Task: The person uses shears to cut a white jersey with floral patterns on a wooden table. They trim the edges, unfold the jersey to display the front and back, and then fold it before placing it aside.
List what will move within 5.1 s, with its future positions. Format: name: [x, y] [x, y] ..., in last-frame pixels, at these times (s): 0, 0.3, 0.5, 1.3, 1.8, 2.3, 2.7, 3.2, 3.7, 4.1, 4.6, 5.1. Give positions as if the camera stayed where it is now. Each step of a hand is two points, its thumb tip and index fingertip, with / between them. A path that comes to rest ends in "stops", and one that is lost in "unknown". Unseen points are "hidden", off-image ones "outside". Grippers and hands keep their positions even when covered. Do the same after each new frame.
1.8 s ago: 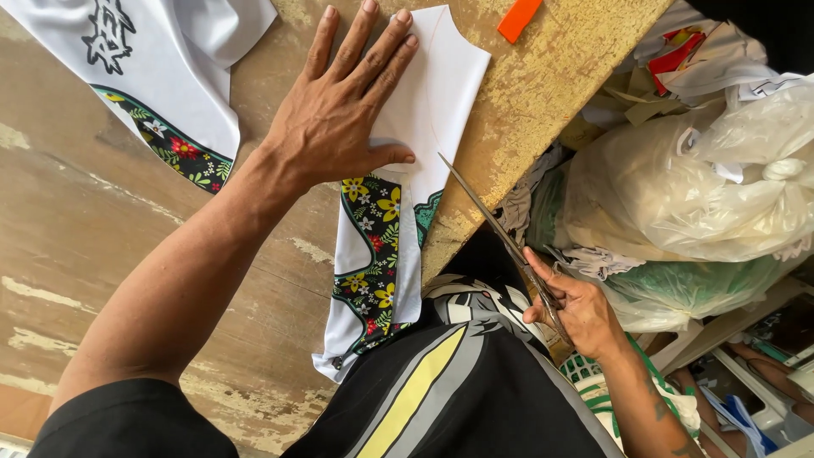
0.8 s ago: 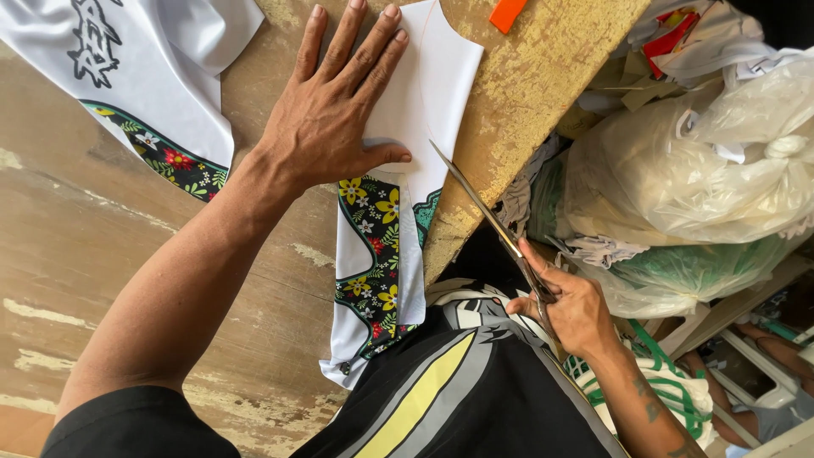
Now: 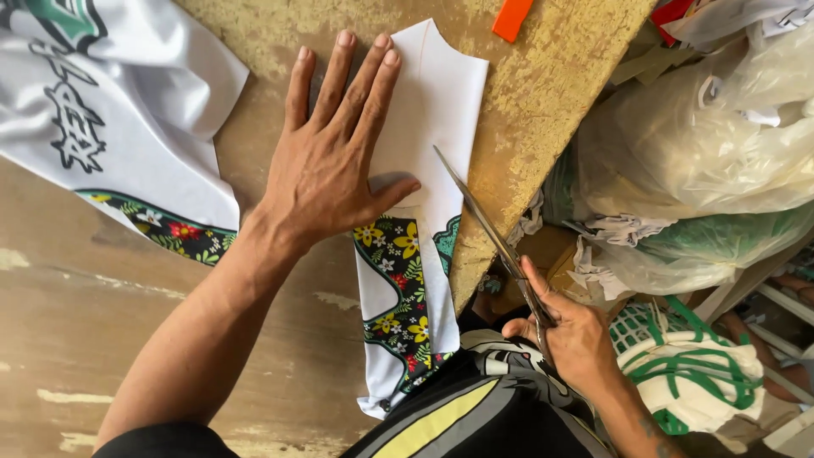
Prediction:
large metal shears: [511, 262] [487, 259] [482, 257] [458, 244] [450, 231] [443, 221] [436, 216] [425, 210] [417, 203] [489, 163] [560, 163] [569, 247]
curved white fabric offcut: hidden hidden hidden hidden hidden hidden [451, 92] [451, 92] [451, 92] [493, 87] [495, 111] [495, 111]
left hand: [424, 183]/[392, 58] [425, 184]/[390, 57] [406, 160]/[387, 59] [413, 163]/[383, 62] [409, 158]/[377, 65] [394, 165]/[376, 75] [398, 166]/[377, 76] [393, 165]/[375, 78] [386, 170]/[375, 77] [386, 111]/[383, 31] [409, 156]/[403, 71] [420, 167]/[379, 39]
right hand: [515, 323]/[527, 263] [486, 324]/[503, 266] [478, 325]/[503, 269] [432, 312]/[475, 248] [418, 307]/[467, 241] [409, 294]/[464, 230] [402, 290]/[456, 225] [385, 280]/[444, 218] [375, 265]/[436, 206] [467, 229]/[498, 179] [540, 212]/[571, 149] [543, 301]/[570, 237]

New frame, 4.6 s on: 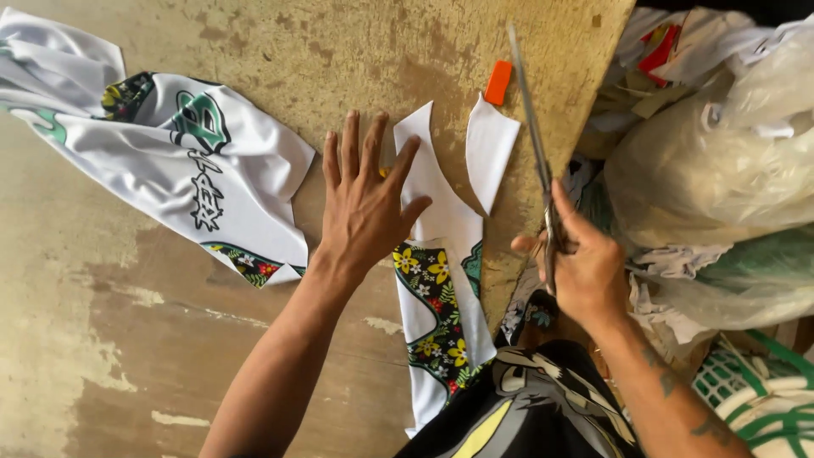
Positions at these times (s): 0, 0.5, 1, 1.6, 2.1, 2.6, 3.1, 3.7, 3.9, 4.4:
large metal shears: [547, 191] [571, 259] [558, 158] [476, 28] stops
white floral BRENN jersey front panel: [435, 251] [435, 251] [393, 231] [316, 179] hidden hidden outside outside [172, 439] [279, 389]
left hand: [427, 200]/[415, 140] [436, 208]/[396, 122] [381, 185]/[326, 108] [397, 252]/[378, 251] unknown
right hand: [543, 235]/[558, 180] [562, 316]/[578, 256] [551, 221]/[576, 161] [467, 156]/[442, 122] unknown

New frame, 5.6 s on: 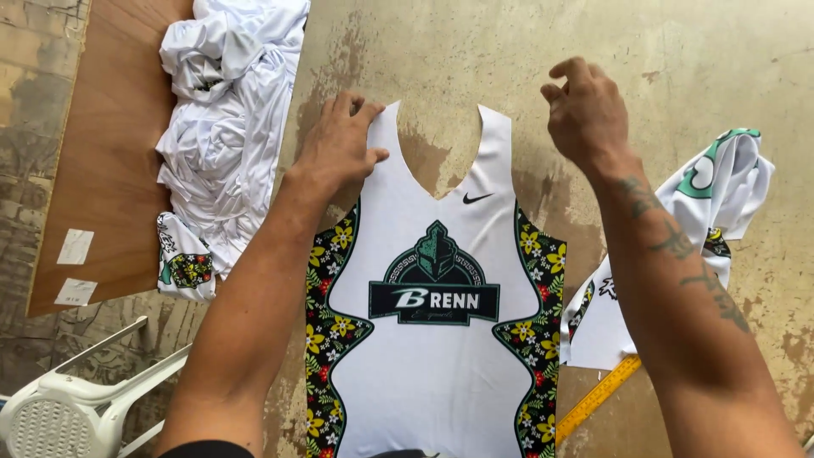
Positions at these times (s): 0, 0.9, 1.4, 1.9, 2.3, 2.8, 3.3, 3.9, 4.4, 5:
white floral BRENN jersey front panel: [435, 312] [434, 325] [340, 309] [377, 363] [382, 372] [405, 423] [415, 396] [420, 401] [399, 393] [410, 398]
white floral jersey back panel with graffiti lettering: [693, 223] [696, 275] outside stops
left hand: [386, 154]/[381, 109] [395, 361]/[342, 318] [389, 339]/[359, 290] [394, 451]/[388, 398] outside [403, 450]/[397, 445] [427, 344]/[420, 334] [428, 337]/[436, 332] [486, 413]/[481, 375] [487, 441]/[491, 395]
right hand: [547, 86]/[556, 76] [617, 302]/[641, 268] [516, 234]/[520, 194] [524, 394]/[551, 342] [571, 408]/[568, 392] [595, 444]/[591, 438] [583, 404]/[589, 406] [588, 422]/[597, 424] [588, 398]/[597, 402] [628, 394]/[638, 400]

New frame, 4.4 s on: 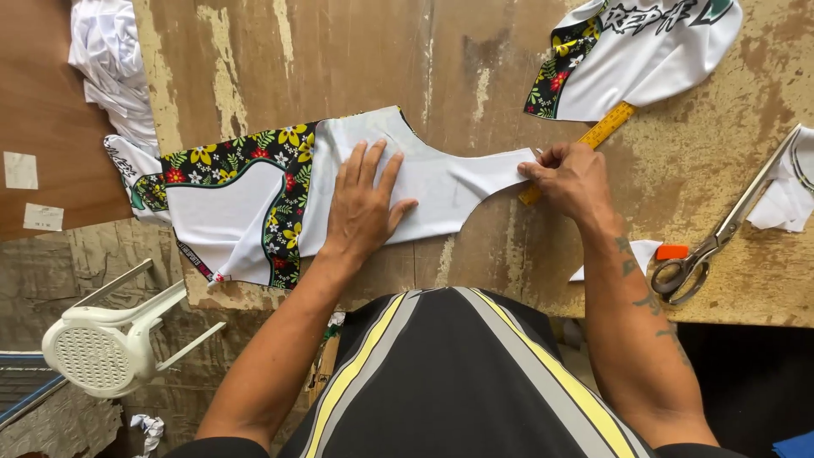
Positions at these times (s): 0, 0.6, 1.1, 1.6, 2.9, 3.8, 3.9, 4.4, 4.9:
large metal shears: [711, 242] [711, 242] [711, 242] [711, 242] [711, 242] [711, 242] [711, 242] [719, 243] [761, 310]
white floral BRENN jersey front panel: [324, 197] [331, 195] [324, 189] [322, 189] [326, 200] [340, 205] [340, 204] [332, 204] [357, 218]
yellow ruler: [593, 139] [593, 139] [598, 155] [615, 153] stops
left hand: [415, 198]/[399, 156] [424, 229]/[415, 177] [409, 210]/[398, 179] [403, 229]/[388, 200] [437, 231]/[393, 173] [380, 249]/[340, 195] [368, 233]/[335, 181] [484, 277]/[486, 230] [535, 286]/[515, 246]
right hand: [524, 168]/[535, 172] [560, 148]/[572, 153] [583, 156]/[601, 163] [524, 167]/[533, 166] [533, 181]/[556, 168] [572, 234]/[573, 222] [547, 252]/[530, 236] [693, 265]/[718, 260] [750, 366]/[773, 312]

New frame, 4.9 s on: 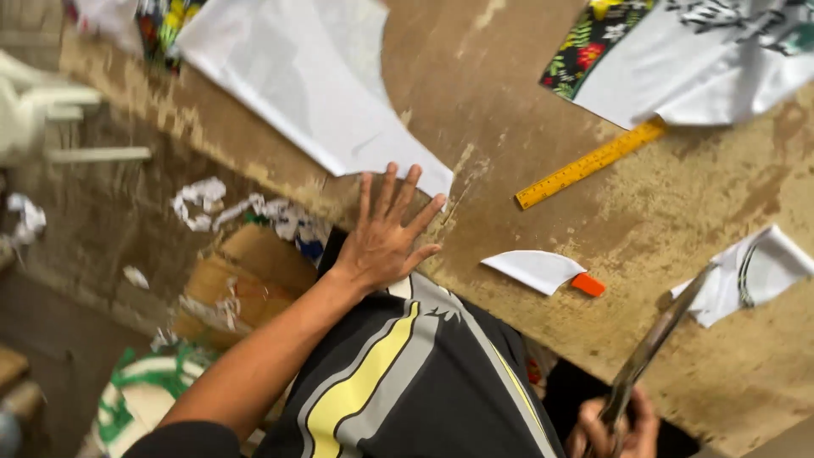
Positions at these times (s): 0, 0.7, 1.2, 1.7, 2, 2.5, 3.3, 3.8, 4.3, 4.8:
large metal shears: [630, 375] [511, 299] [503, 297] [499, 292] [498, 286] [502, 276] [507, 272] stops
white floral BRENN jersey front panel: [293, 70] [365, 139] [369, 145] [372, 146] [370, 146] [366, 145] stops
left hand: [444, 250]/[445, 196] [423, 215]/[424, 217] [432, 214]/[432, 217] [430, 207]/[431, 212] [429, 206]/[431, 213] [428, 206]/[430, 213] [421, 200]/[416, 199] [414, 190]/[415, 197] [415, 189]/[417, 197] [421, 195]/[414, 194]
right hand: [588, 418]/[637, 383] [539, 344]/[525, 298] [528, 339]/[514, 295] [519, 331]/[508, 288] [516, 329]/[508, 286] [529, 314]/[509, 277] [542, 307]/[516, 273] [549, 293]/[516, 269] stops

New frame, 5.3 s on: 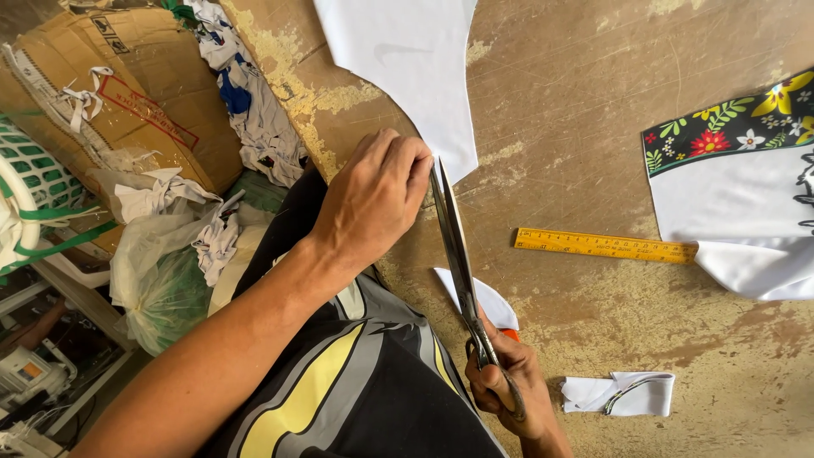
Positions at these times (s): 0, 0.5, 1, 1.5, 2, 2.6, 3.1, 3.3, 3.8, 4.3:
large metal shears: [472, 316] [470, 298] [487, 295] [510, 278] [528, 254] [540, 221] [557, 208] [551, 194] [560, 171] [575, 180]
white floral BRENN jersey front panel: [404, 45] [404, 45] [404, 38] [405, 29] [410, 2] outside outside outside outside outside
right hand: [491, 369]/[466, 305] [472, 354]/[469, 296] [499, 356]/[485, 292] [527, 336]/[512, 277] [560, 309]/[529, 256] [581, 282]/[549, 226] [606, 267]/[560, 206] [596, 243]/[557, 194] [592, 228]/[559, 162] [650, 242]/[574, 175]

